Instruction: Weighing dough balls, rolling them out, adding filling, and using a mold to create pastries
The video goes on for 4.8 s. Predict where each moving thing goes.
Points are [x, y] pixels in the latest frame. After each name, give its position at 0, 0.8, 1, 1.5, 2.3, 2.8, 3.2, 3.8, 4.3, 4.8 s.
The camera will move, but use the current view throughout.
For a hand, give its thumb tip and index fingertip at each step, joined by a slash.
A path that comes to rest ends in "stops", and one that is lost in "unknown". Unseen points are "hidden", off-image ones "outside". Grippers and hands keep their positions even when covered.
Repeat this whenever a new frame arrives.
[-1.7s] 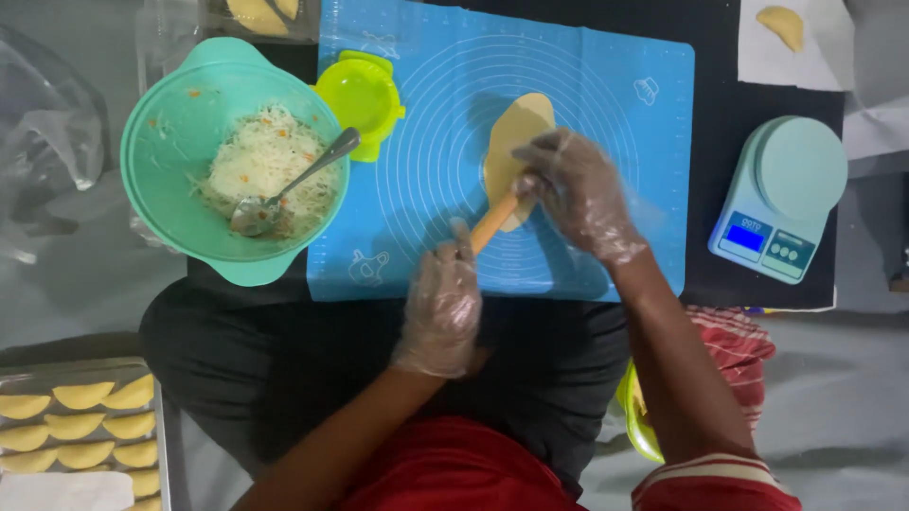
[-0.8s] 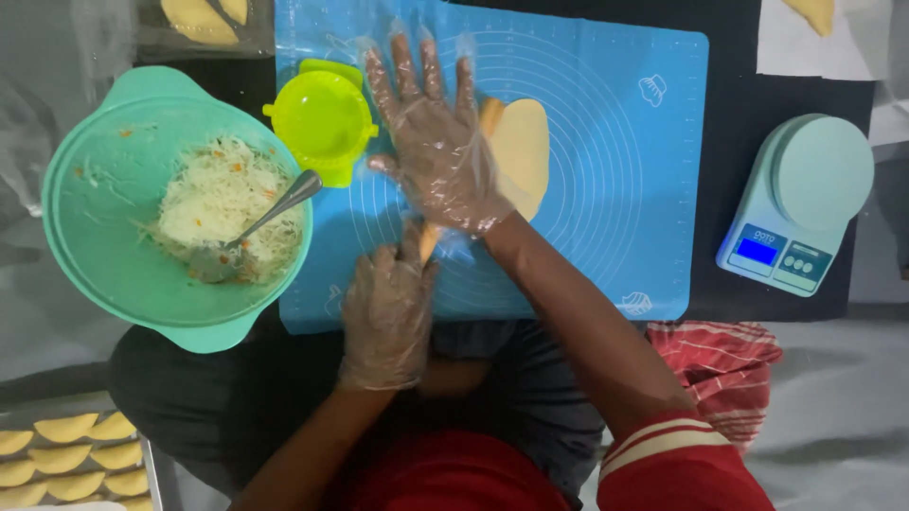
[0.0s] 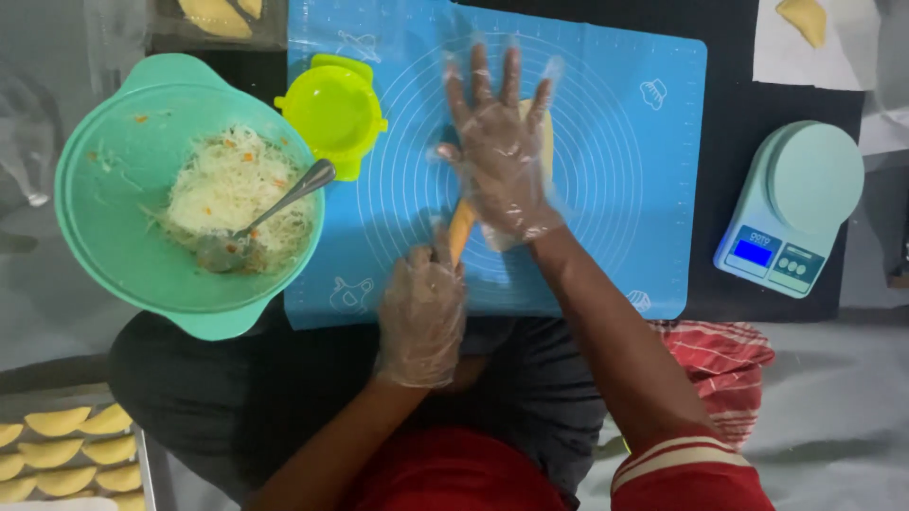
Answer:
wooden rolling pin: [472, 202] [515, 187] [505, 167] [482, 128] [504, 125] [526, 190] [551, 235] [541, 188] [529, 177] [495, 218]
left hand: [456, 261]/[436, 219] [463, 224]/[478, 207] [448, 216]/[467, 174] [447, 182]/[434, 123] [475, 166]/[460, 101] [457, 232]/[476, 184] [486, 274]/[497, 235] [449, 202]/[481, 181] [446, 166]/[492, 130] [447, 215]/[466, 178]
right hand: [426, 146]/[450, 56] [539, 119]/[548, 61] [504, 98]/[513, 40] [477, 19]/outside [515, 67]/[537, 11] [575, 170]/[561, 133] [612, 251]/[583, 188] [601, 171]/[595, 171] [530, 177]/[555, 120] [526, 249]/[518, 201]

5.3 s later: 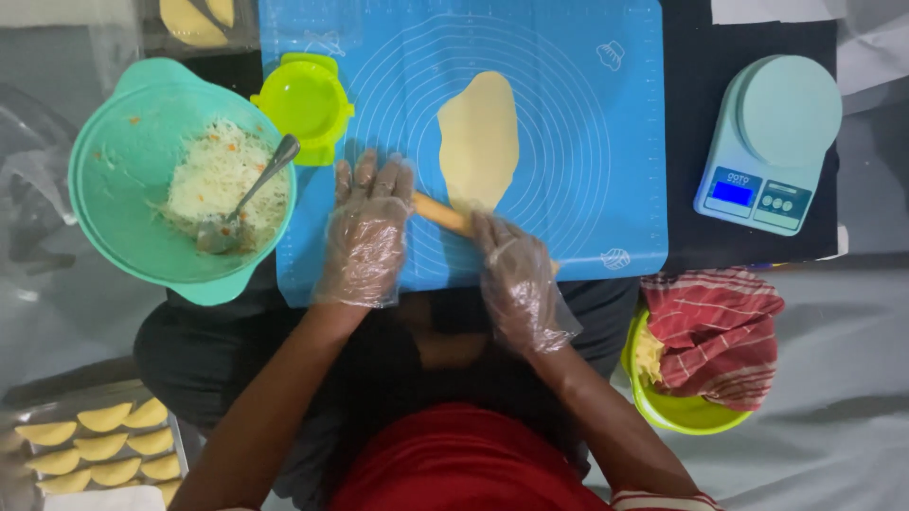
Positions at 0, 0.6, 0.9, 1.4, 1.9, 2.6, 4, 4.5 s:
wooden rolling pin: [453, 220] [513, 154] [537, 160] [528, 151] [528, 157] [532, 140] [514, 159] [550, 155]
left hand: [410, 204]/[413, 164] [549, 97]/[564, 35] [589, 95]/[615, 42] [587, 70]/[603, 2] [590, 96]/[612, 29] [582, 72]/outside [562, 86]/[578, 24] [625, 73]/[635, 7]
right hand: [491, 253]/[471, 218] [527, 163]/[522, 212] [543, 201]/[553, 187] [527, 215]/[544, 182] [532, 204]/[554, 163] [525, 217]/[555, 174] [513, 208]/[533, 174] [548, 206]/[574, 167]

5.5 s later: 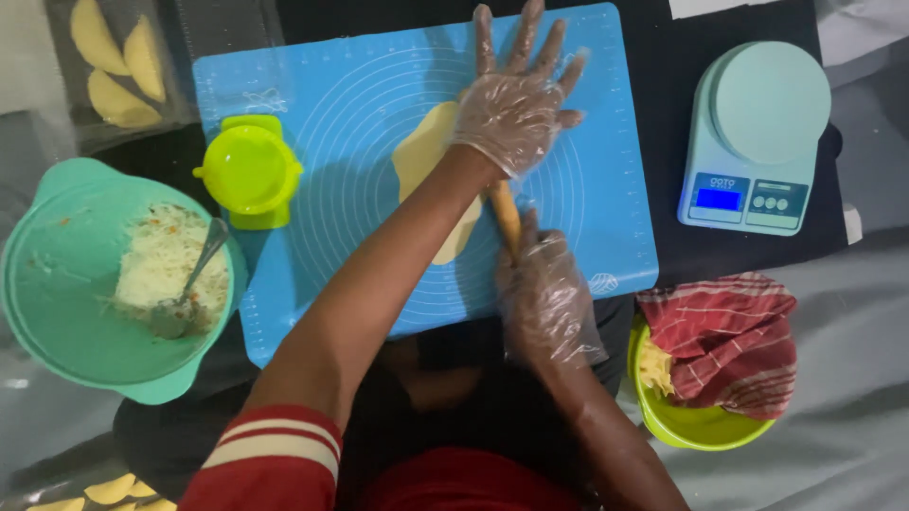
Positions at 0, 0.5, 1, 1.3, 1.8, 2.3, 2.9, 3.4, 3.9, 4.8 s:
wooden rolling pin: [501, 199] [455, 207] [503, 196] [481, 192] [485, 185] [521, 185] [420, 209] [391, 214] [347, 202] [360, 196]
left hand: [583, 115]/[586, 48] [496, 122]/[488, 59] [584, 101]/[589, 36] [506, 76]/[490, 1] [538, 85]/[541, 6] [523, 100]/[513, 32] [473, 288]/[417, 223] [383, 262]/[373, 223] [342, 238]/[336, 211] [343, 239]/[325, 209]
right hand: [503, 250]/[533, 207] [458, 264]/[482, 216] [507, 247]/[531, 204] [491, 257]/[505, 211] [494, 240]/[509, 191] [512, 237]/[540, 194] [469, 212]/[478, 192] [327, 150]/[323, 69] [253, 159]/[276, 37] [312, 127]/[304, 41]

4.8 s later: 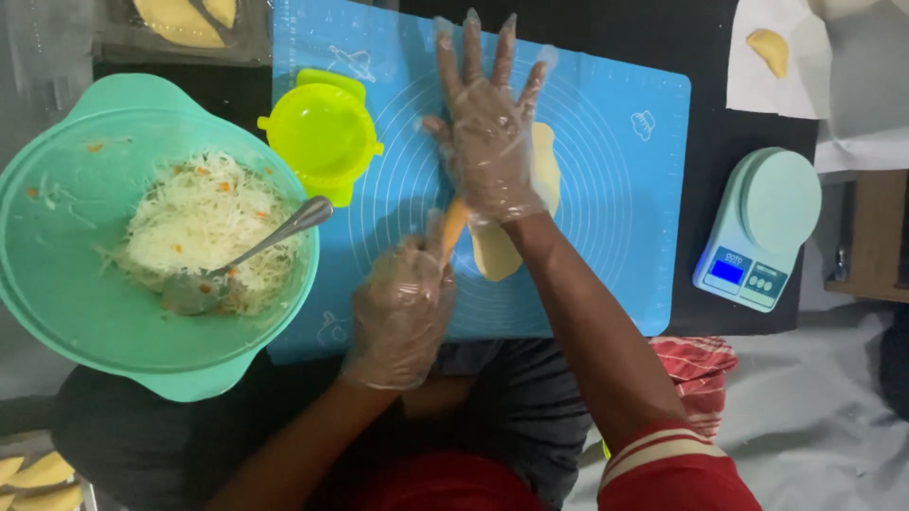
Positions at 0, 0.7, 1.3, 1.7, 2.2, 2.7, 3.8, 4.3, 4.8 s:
wooden rolling pin: [462, 206] [492, 220] [460, 194] [488, 238] [447, 224] [487, 244] [466, 199] [500, 225] [447, 230]
left hand: [440, 248]/[435, 213] [472, 265]/[466, 225] [440, 252]/[434, 212] [465, 287]/[459, 254] [426, 281]/[410, 254] [468, 305]/[452, 269] [443, 248]/[432, 207] [469, 276]/[454, 251] [437, 287]/[415, 248]
right hand: [412, 115]/[444, 27] [475, 136]/[525, 44] [415, 59]/outside [445, 161]/[490, 64] [367, 144]/[421, 24] [465, 174]/[513, 74] [442, 86]/[499, 11] [510, 122]/[556, 34] [373, 160]/[412, 46]

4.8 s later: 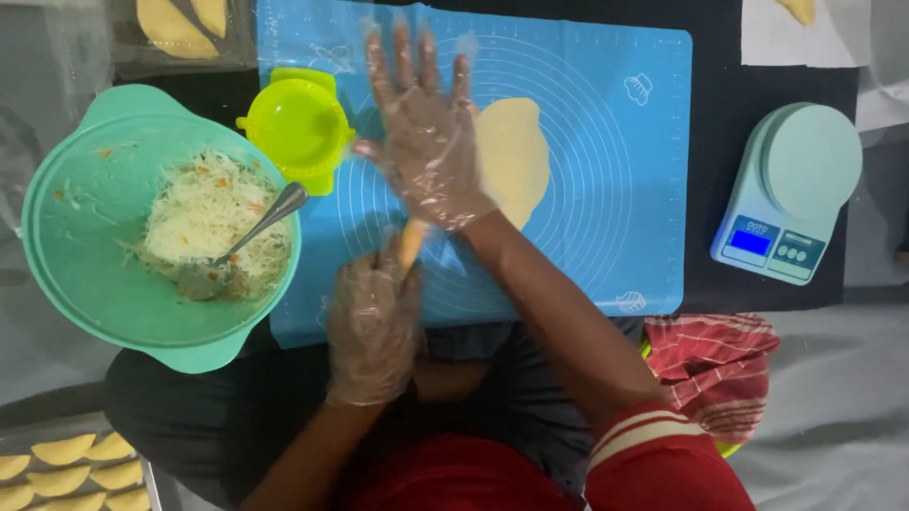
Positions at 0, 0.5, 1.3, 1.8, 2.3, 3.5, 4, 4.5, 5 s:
wooden rolling pin: [425, 210] [456, 223] [460, 243] [411, 257] [495, 301] [537, 224] [536, 198] [552, 164] [548, 182]
left hand: [418, 266]/[393, 229] [441, 288]/[420, 256] [442, 316]/[425, 284] [411, 332]/[392, 283] [469, 377]/[469, 339] [419, 195]/[434, 135] [409, 190]/[465, 120] [416, 136]/[472, 72] [437, 198]/[470, 144]
right hand: [348, 148]/[378, 36] [431, 145]/[455, 61] [430, 161]/[468, 51] [335, 199]/[364, 83] [489, 322]/[490, 279] [529, 237]/[531, 189] [550, 204]/[516, 164] [563, 156]/[532, 117] [551, 176]/[519, 146]

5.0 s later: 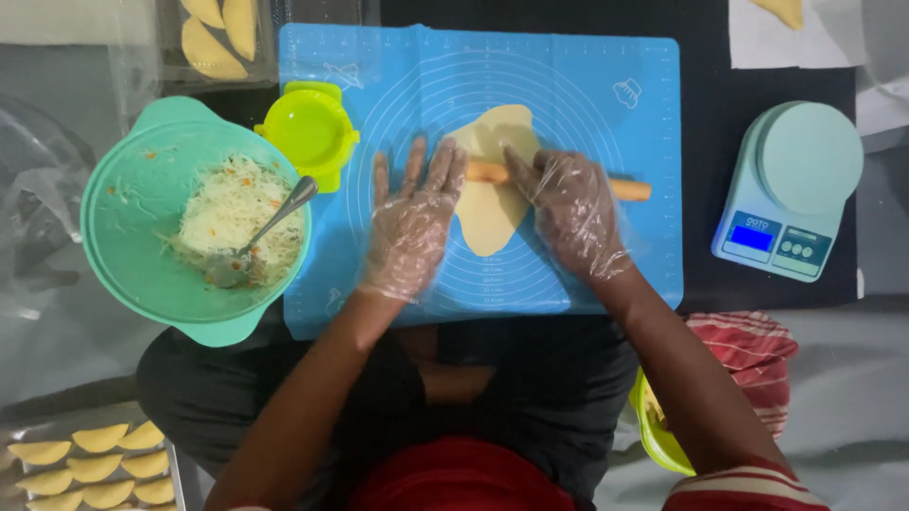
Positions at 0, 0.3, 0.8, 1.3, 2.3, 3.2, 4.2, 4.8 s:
wooden rolling pin: [537, 179] [541, 134] [543, 96] [554, 171] [538, 266] [508, 261] [540, 186] [549, 163]
left hand: [436, 196]/[463, 145] [493, 152]/[467, 84] [483, 76]/[455, 15] [483, 166]/[483, 115] [471, 256]/[465, 210] [449, 243]/[434, 193] [430, 171]/[473, 117] [381, 172]/[387, 105]
right hand: [542, 175]/[507, 145] [546, 124]/[523, 91] [551, 95]/[526, 61] [540, 143]/[563, 189] [505, 239]/[510, 279] [488, 247]/[490, 249] [516, 170]/[489, 138] [522, 145]/[499, 107]

